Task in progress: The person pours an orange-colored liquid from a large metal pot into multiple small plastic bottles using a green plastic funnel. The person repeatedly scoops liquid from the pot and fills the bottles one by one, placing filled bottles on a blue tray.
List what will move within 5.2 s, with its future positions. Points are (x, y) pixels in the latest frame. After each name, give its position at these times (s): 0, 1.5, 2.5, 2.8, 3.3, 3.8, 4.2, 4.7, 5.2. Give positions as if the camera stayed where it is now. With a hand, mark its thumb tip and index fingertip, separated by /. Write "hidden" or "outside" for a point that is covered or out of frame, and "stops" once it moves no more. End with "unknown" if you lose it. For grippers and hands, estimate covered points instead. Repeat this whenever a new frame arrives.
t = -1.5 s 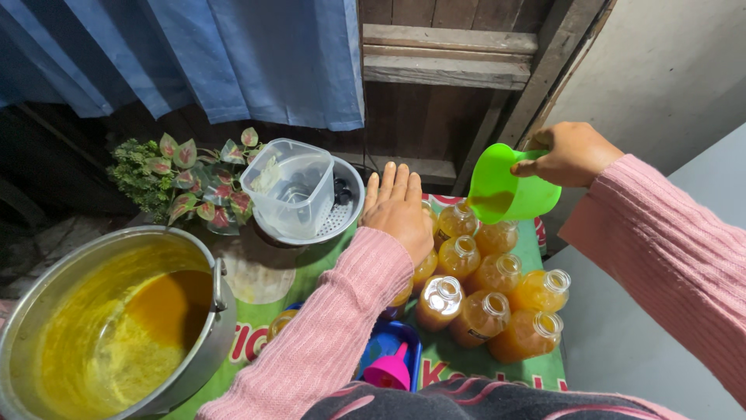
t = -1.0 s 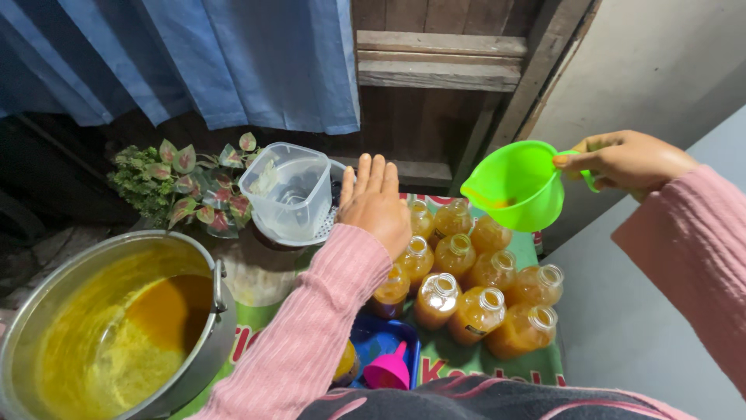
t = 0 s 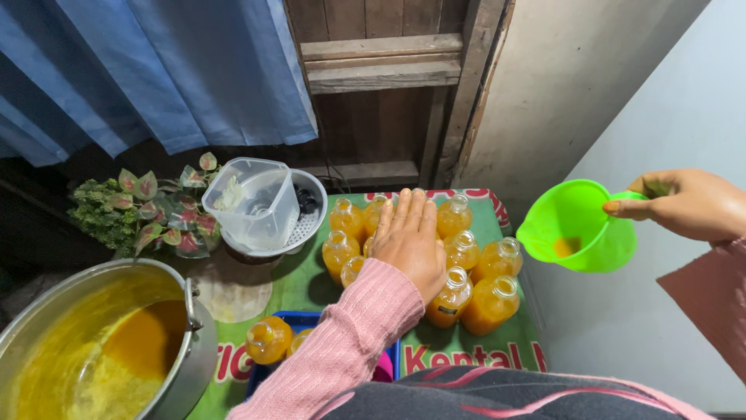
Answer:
green plastic measuring jug: (579, 228) (563, 228) (552, 237) (552, 240) (452, 234) (359, 287) (237, 296) (50, 371) (214, 418)
left hand: (438, 240)/(425, 198) (430, 221)/(416, 177) (430, 228)/(414, 182) (425, 230)/(411, 185) (335, 257)/(315, 215) (235, 305)/(204, 266) (148, 319)/(131, 277) (6, 324)/(11, 314) (128, 378)/(136, 369)
right hand: (608, 210)/(626, 211) (572, 215)/(594, 193) (552, 232)/(564, 202) (560, 229)/(579, 207) (515, 217)/(506, 221) (422, 268)/(418, 270) (332, 283)/(330, 287) (197, 357)/(198, 368) (318, 404)/(322, 411)

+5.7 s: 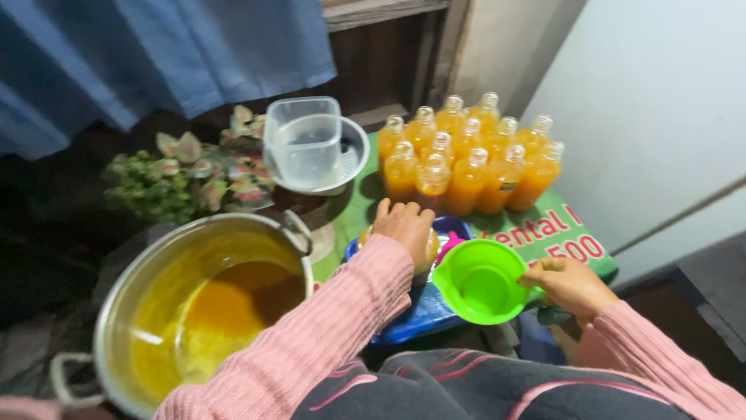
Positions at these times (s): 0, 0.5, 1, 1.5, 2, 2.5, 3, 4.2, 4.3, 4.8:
green plastic measuring jug: (483, 281) (473, 289) (449, 285) (435, 293) stops
large metal pot: (205, 317) (205, 317) (205, 317) (205, 317) (205, 317) (205, 317) (205, 317) (208, 322) (207, 323) (177, 326)
left hand: (427, 243)/(425, 227) (427, 234)/(428, 223) (419, 222)/(422, 212) (401, 213)/(398, 187) (130, 278)/(116, 272) (131, 293)/(61, 271) (111, 293)/outside (126, 367)/(104, 368) (107, 357)/(92, 360) outside
right hand: (526, 275)/(523, 283) (509, 280)/(508, 289) (483, 281)/(484, 286) (473, 269)/(486, 258) (318, 249)/(319, 243) (253, 267)/(229, 211) (180, 248)/(171, 167) (279, 252)/(293, 236) (285, 250)/(294, 237) (321, 240)/(325, 231)

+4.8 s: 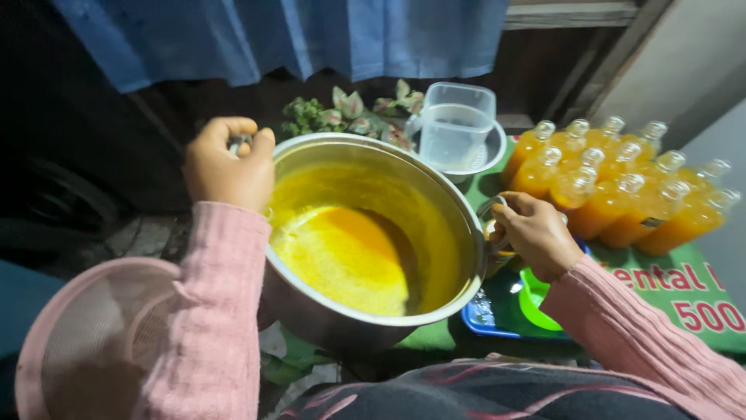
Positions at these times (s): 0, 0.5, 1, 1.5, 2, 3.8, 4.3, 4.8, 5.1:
green plastic measuring jug: (540, 301) (540, 301) (540, 301) (549, 290) (583, 243) (581, 219) (588, 210) (592, 203) (593, 201)
large metal pot: (371, 237) (478, 237) (585, 234) (577, 209) (740, 149) hidden outside outside hidden
left hand: (265, 136)/(251, 134) (411, 88)/(400, 68) (473, 57)/(485, 40) (461, 31)/(495, 25) outside unknown
right hand: (495, 205)/(491, 201) (603, 233)/(583, 225) (594, 298)/(594, 275) (591, 312)/(588, 304) (633, 269)/(612, 269) (628, 251)/(603, 250) (635, 245)/(607, 237) (638, 238)/(613, 237) (635, 237)/(613, 236)

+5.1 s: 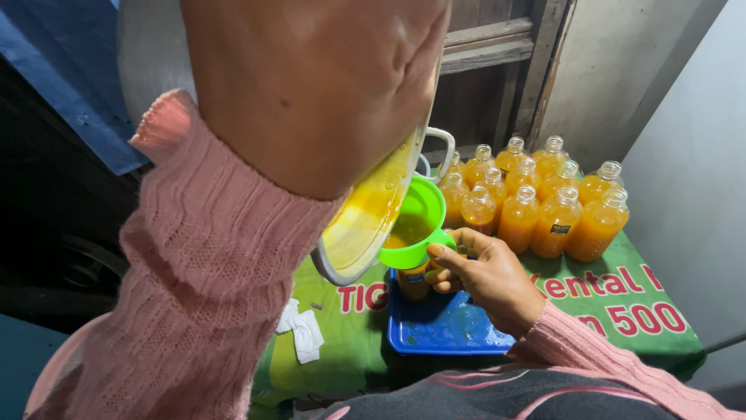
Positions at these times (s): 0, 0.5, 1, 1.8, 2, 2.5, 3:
green plastic measuring jug: (410, 223) (423, 223) (471, 275) (475, 306) (475, 306) (475, 306) hidden
large metal pot: (350, 157) (289, 132) (269, 186) (277, 198) (264, 209) (261, 255) (351, 220)
left hand: (398, 10)/(391, 32) (132, 7)/(153, 21) (100, 117)/(112, 98) (85, 155)/(83, 136) (75, 170)/(66, 154) (92, 212)/(59, 196) (214, 193)/(207, 168)
right hand: (434, 248)/(429, 250) (450, 249)/(443, 252) (510, 282)/(508, 290) (503, 281)/(523, 273) (489, 189)/(479, 200) (391, 152)/(385, 160) (488, 124)/(478, 131)

